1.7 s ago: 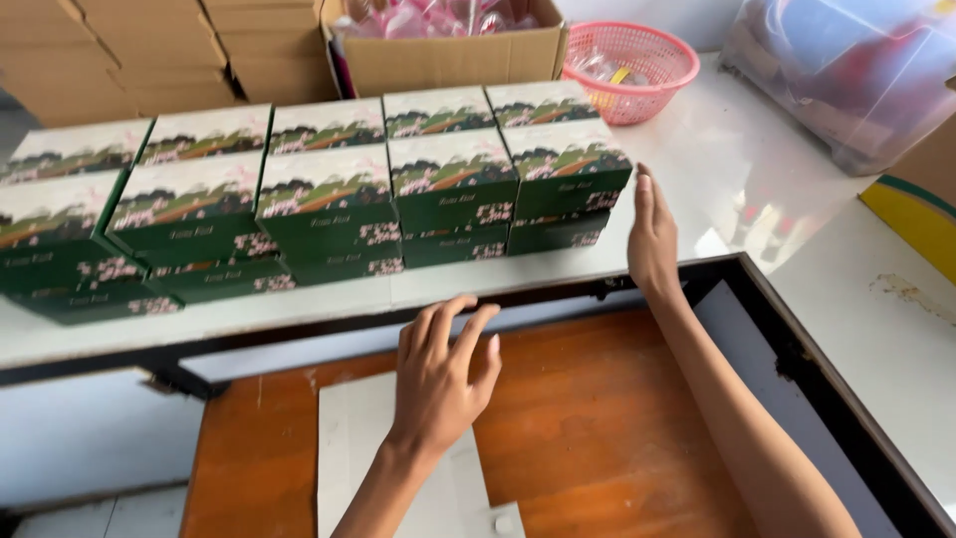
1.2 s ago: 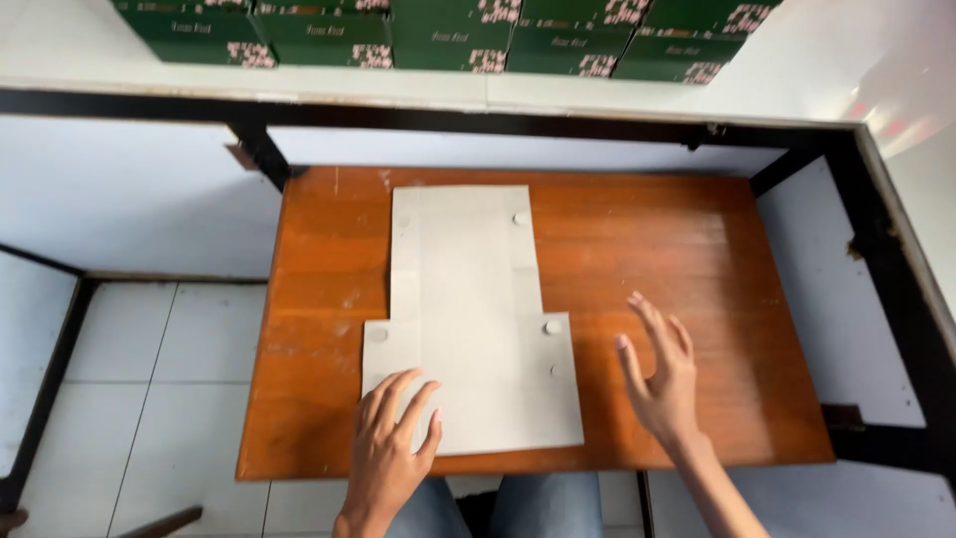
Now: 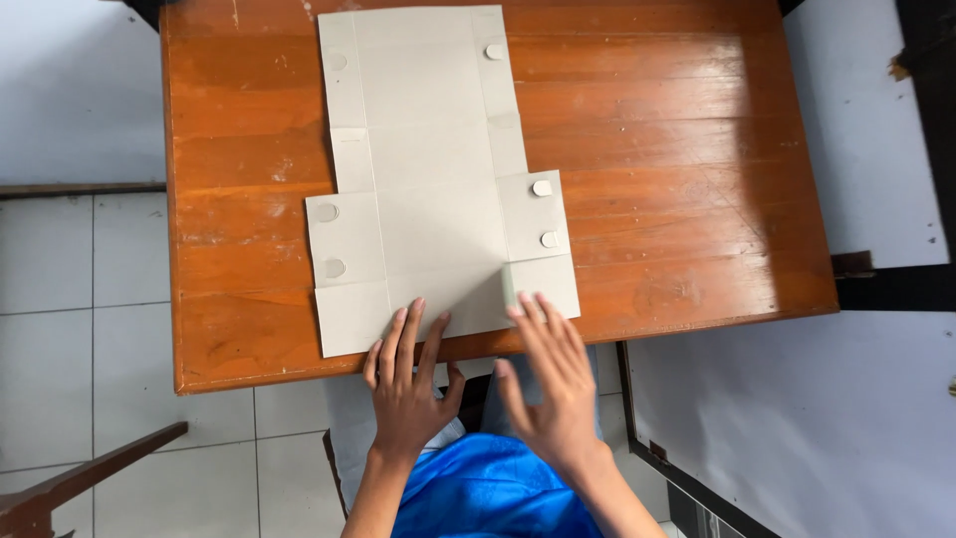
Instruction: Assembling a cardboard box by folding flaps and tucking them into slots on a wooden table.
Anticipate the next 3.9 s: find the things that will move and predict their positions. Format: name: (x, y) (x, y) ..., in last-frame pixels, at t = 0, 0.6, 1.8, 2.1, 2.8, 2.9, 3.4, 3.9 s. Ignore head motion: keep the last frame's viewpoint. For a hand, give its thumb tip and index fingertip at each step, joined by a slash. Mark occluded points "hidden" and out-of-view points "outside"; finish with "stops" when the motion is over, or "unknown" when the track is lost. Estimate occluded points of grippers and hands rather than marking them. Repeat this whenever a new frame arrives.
cardboard box blank, grey inside with green print: (433, 176) (439, 178) (457, 164) (458, 173) stops
left hand: (452, 363)/(445, 316) (454, 354)/(459, 316) (351, 373)/(304, 329) (369, 375)/(315, 331) (351, 350)/(327, 327) (342, 353)/(320, 328) (359, 361)/(322, 325) (427, 365)/(432, 331)
right hand: (501, 361)/(511, 311) (466, 320)/(497, 258) (399, 388)/(406, 318) (398, 390)/(404, 317) (403, 388)/(407, 319) (401, 387)/(406, 319) (395, 387)/(403, 317) (454, 392)/(458, 340)

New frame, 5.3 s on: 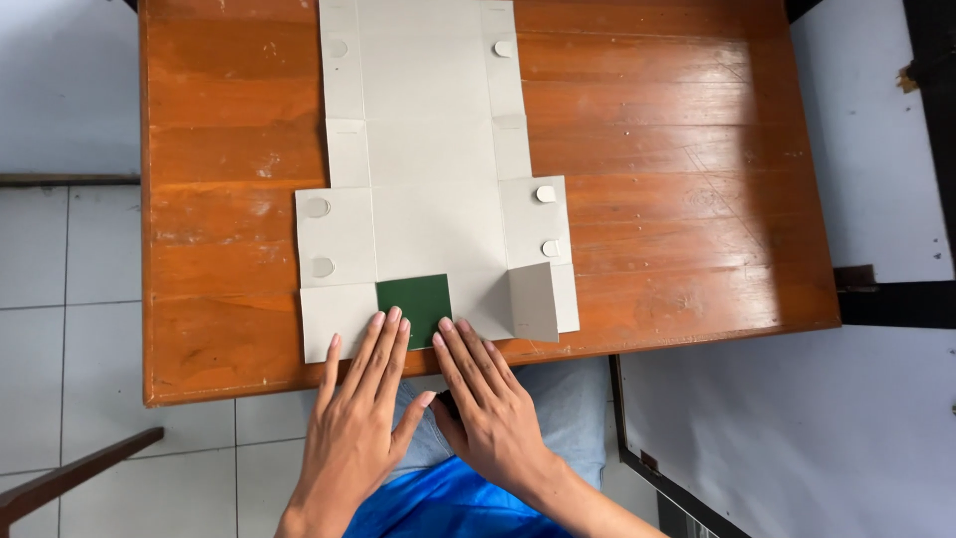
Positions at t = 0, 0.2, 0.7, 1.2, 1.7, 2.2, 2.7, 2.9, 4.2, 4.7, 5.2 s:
cardboard box blank, grey inside with green print: (432, 170) (433, 169) (428, 171) (427, 168) (425, 167) (426, 170) (428, 168) (427, 170) (418, 178) (412, 181) (402, 181)
left hand: (434, 393)/(406, 321) (408, 353)/(404, 313) (406, 243)/(410, 216) (407, 242)/(411, 215) (402, 223)/(411, 208) (442, 238)/(444, 191) (439, 242)/(448, 185) (439, 241)/(448, 183) (367, 204)/(389, 190) (294, 288)/(280, 256) (293, 277)/(311, 237)
right hand: (430, 395)/(434, 339) (482, 406)/(464, 377) (578, 247)/(566, 213) (558, 241)/(558, 210) (509, 252)/(493, 203) (483, 212)/(476, 209) (484, 209)/(485, 111) (485, 237)/(478, 130) unknown

